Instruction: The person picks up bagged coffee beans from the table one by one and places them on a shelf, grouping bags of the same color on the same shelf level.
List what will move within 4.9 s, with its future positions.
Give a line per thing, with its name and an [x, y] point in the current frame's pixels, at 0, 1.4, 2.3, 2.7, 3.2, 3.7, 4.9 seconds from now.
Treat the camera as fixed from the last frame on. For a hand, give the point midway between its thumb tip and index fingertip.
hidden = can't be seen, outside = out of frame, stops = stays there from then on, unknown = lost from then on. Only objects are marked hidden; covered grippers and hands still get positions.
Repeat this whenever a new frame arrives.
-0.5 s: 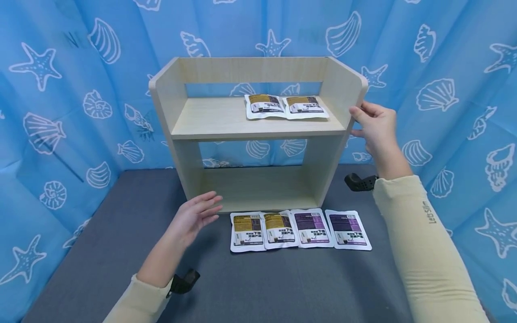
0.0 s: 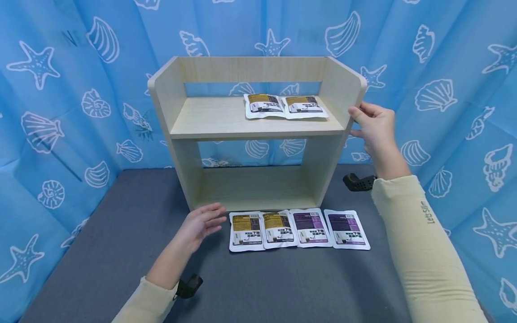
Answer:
left hand: [225, 207] [230, 229] [235, 231] [239, 232] [237, 229] [233, 228] [227, 227]

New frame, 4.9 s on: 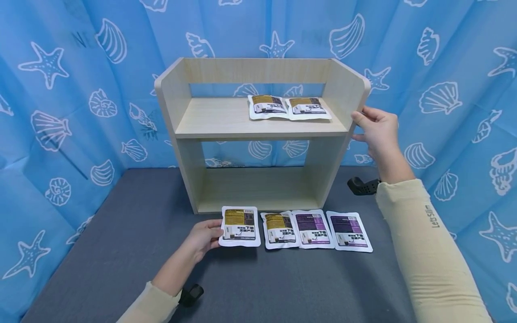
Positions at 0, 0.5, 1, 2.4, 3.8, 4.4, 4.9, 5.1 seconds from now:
yellow and white coffee bag: [240, 226] [238, 223] [237, 222] [235, 216] [232, 202] [233, 194] [233, 187] [233, 184]
left hand: [229, 227] [227, 223] [227, 222] [221, 216] [217, 202] [218, 193] [217, 187] [217, 184]

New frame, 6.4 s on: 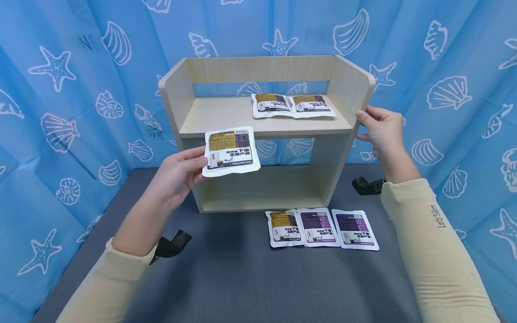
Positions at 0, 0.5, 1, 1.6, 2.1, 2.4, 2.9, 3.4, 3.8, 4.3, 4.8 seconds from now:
yellow and white coffee bag: [230, 151] [229, 142] [229, 133] [225, 122] [227, 114] [226, 113] [230, 109] stops
left hand: [214, 152] [213, 142] [214, 134] [209, 121] [212, 115] [212, 114] [218, 112] [221, 108] [221, 106] [207, 115] [208, 144]

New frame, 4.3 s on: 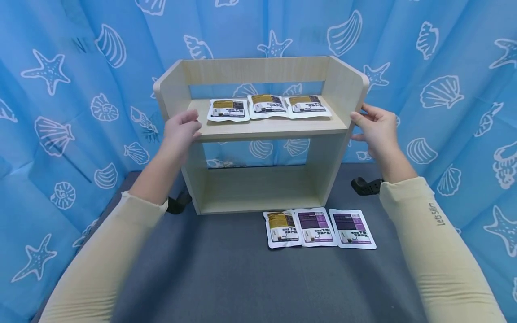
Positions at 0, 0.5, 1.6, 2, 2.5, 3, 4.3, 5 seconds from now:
left hand: [203, 117] [204, 145] [242, 207] [248, 217] [256, 226] [264, 235] [277, 234] [268, 229]

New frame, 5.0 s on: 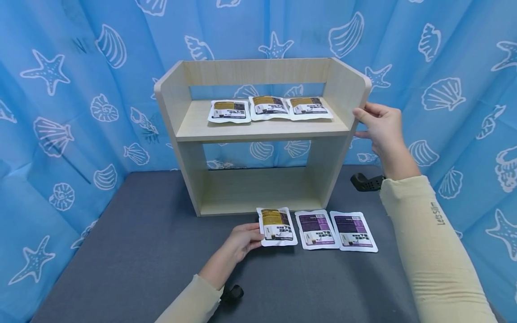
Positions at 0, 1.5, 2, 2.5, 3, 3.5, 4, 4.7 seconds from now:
yellow and white coffee bag: [276, 226] [251, 209] [243, 201] [228, 179] [221, 164] [213, 140] [216, 121] [209, 113]
left hand: [269, 231] [239, 216] [230, 209] [212, 188] [205, 173] [200, 147] [201, 128] [202, 114]

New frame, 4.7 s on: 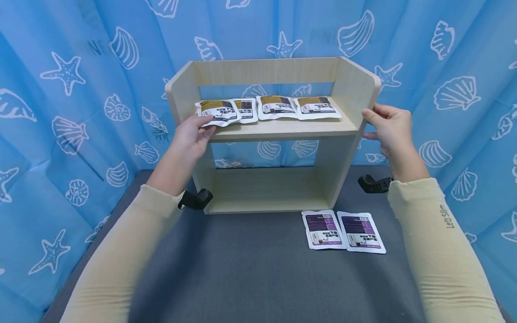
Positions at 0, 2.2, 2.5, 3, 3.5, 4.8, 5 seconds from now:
left hand: [210, 114] [199, 111] [196, 117] [189, 130] [193, 146] [197, 158] [197, 158]
right hand: [368, 105] [368, 106] [368, 106] [368, 107] [372, 113] [390, 168] [392, 175]

